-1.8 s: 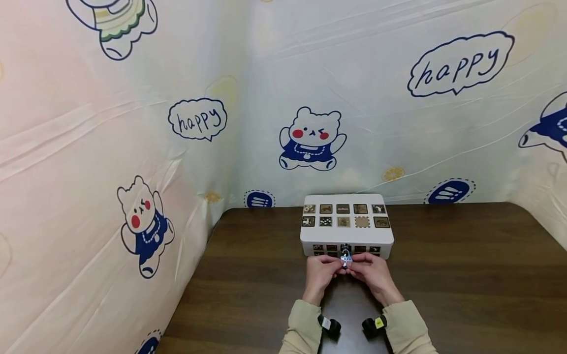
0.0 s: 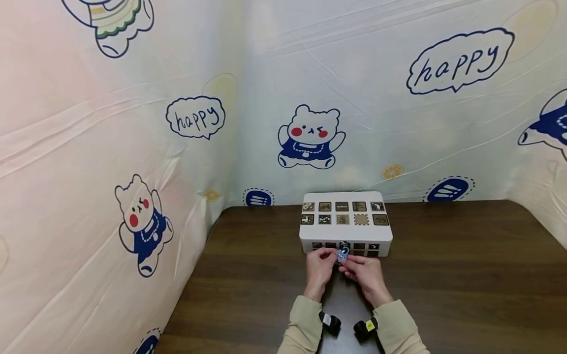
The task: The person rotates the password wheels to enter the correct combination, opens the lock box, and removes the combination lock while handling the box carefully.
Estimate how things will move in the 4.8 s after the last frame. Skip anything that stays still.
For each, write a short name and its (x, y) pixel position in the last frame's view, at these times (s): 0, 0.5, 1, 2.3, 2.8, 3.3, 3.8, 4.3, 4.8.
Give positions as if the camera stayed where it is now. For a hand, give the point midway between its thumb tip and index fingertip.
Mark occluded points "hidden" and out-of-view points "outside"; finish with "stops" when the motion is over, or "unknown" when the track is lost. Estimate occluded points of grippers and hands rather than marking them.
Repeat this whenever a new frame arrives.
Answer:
small blue combination padlock: (342, 256) (343, 255) (344, 253) (352, 262) (358, 268) (368, 274) (382, 279) (391, 282) (403, 284)
left hand: (331, 253) (332, 251) (332, 250) (342, 260) (348, 268) (357, 275) (372, 282) (381, 284) (392, 287)
right hand: (336, 260) (335, 259) (336, 258) (348, 261) (354, 269) (362, 276) (377, 282) (387, 286) (400, 288)

